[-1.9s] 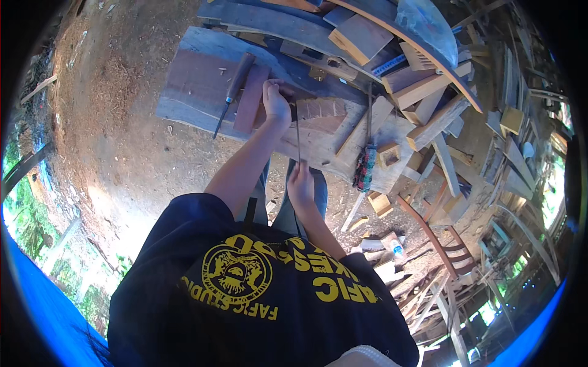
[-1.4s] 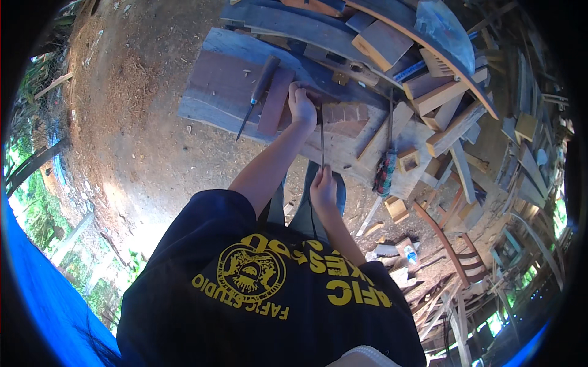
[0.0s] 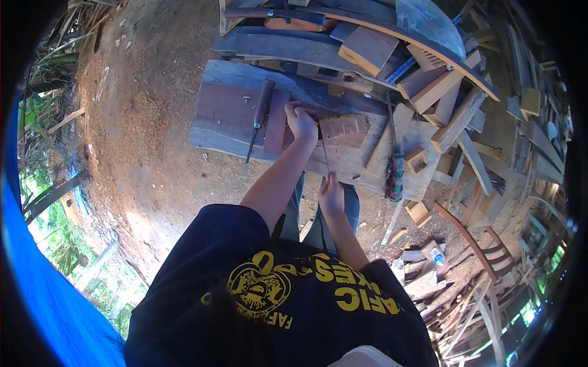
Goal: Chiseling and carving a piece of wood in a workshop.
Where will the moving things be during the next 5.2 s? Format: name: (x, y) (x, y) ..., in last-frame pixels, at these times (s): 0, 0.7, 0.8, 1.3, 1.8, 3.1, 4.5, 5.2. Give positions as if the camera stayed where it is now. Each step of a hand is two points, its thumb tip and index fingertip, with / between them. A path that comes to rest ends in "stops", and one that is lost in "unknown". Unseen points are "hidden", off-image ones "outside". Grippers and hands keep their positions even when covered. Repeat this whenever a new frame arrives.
carved wooden block with holes: (335, 127) (331, 118) (330, 116) (328, 111) (327, 106) (345, 126) (353, 124) (357, 131)
long metal file: (324, 151) (355, 196) (367, 190) (362, 168) (338, 161) (340, 129) (343, 143) (342, 140)
left hand: (297, 108)/(300, 102) (297, 105)/(300, 100) (298, 102)/(300, 99) (313, 120)/(306, 109) (300, 105)/(296, 100) (323, 105)/(325, 103) (321, 111)/(323, 113) (326, 109)/(322, 106)
right hand: (325, 171)/(329, 164) (354, 213)/(355, 212) (361, 217)/(361, 218) (359, 202)/(360, 205) (338, 166)/(343, 164) (348, 152)/(350, 150) (349, 170)/(351, 167) (340, 166)/(343, 163)

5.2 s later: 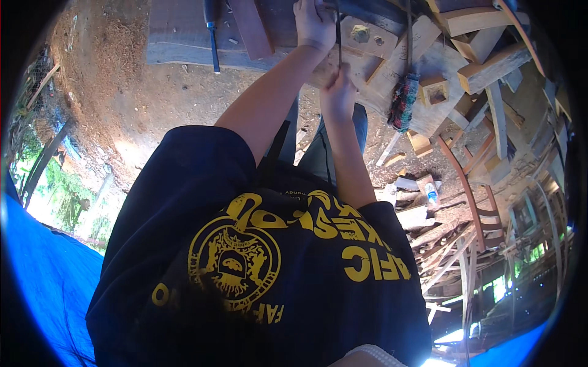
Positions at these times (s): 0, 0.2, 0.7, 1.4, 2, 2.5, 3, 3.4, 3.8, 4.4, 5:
carved wooden block with holes: (360, 36) (361, 35) (361, 39) (361, 39) (361, 39) (361, 38) (356, 35) (355, 33) (346, 31) (356, 24) (351, 24)
long metal file: (339, 44) (340, 57) (339, 66) (338, 60) (336, 55) (336, 52) (382, 63) (420, 128) (394, 117) (368, 55) (368, 56)
left hand: (318, 4)/outside (320, 3)/outside (328, 4)/(323, 4) (324, 1)/(322, 5) outside/(320, 6) outside/(318, 4) outside/(322, 5) (343, 27)/(331, 4) (332, 37)/(320, 21) (357, 37)/(354, 11) (339, 40)/(350, 12)
right hand: (333, 76)/(337, 73) (332, 84)/(334, 83) (327, 99)/(325, 100) (329, 91)/(326, 93) (324, 77)/(320, 80) (324, 72)/(319, 77) (360, 88)/(353, 93) (395, 153)/(389, 158) (376, 146)/(372, 146) (356, 90)/(360, 88) (356, 94)/(359, 91)

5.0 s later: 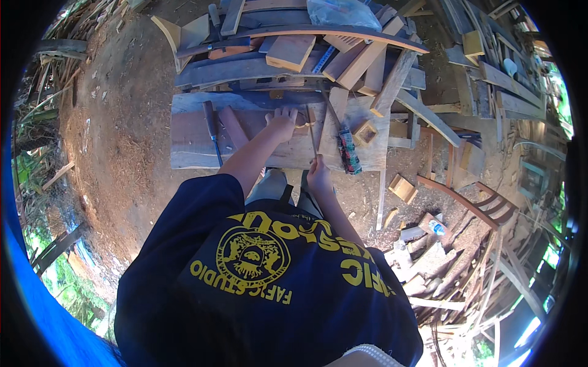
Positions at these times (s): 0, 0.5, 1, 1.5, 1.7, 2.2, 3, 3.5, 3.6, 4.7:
long metal file: (311, 133) (311, 132) (307, 120) (309, 123) (311, 136) (311, 133) (310, 126) (310, 127) (313, 134) (314, 136)
right hand: (314, 161)/(315, 159) (315, 160)/(317, 158) (312, 145)/(313, 141) (313, 148)/(313, 141) (317, 161)/(318, 150) (319, 162)/(319, 155) (316, 151)/(317, 145) (316, 151)/(316, 144) (320, 162)/(321, 155) (322, 163)/(323, 157)

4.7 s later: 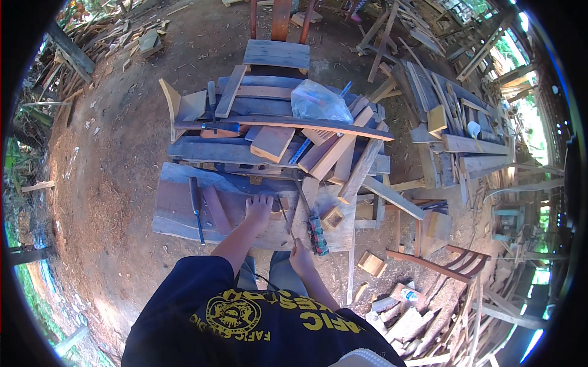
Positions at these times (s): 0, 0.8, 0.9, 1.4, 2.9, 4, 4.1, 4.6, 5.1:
right hand: (292, 245)/(293, 239) (290, 237)/(291, 233) (293, 244)/(293, 239) (292, 244)/(293, 238) (289, 233)/(290, 229) (289, 234)/(290, 232) (292, 245)/(293, 241) stops

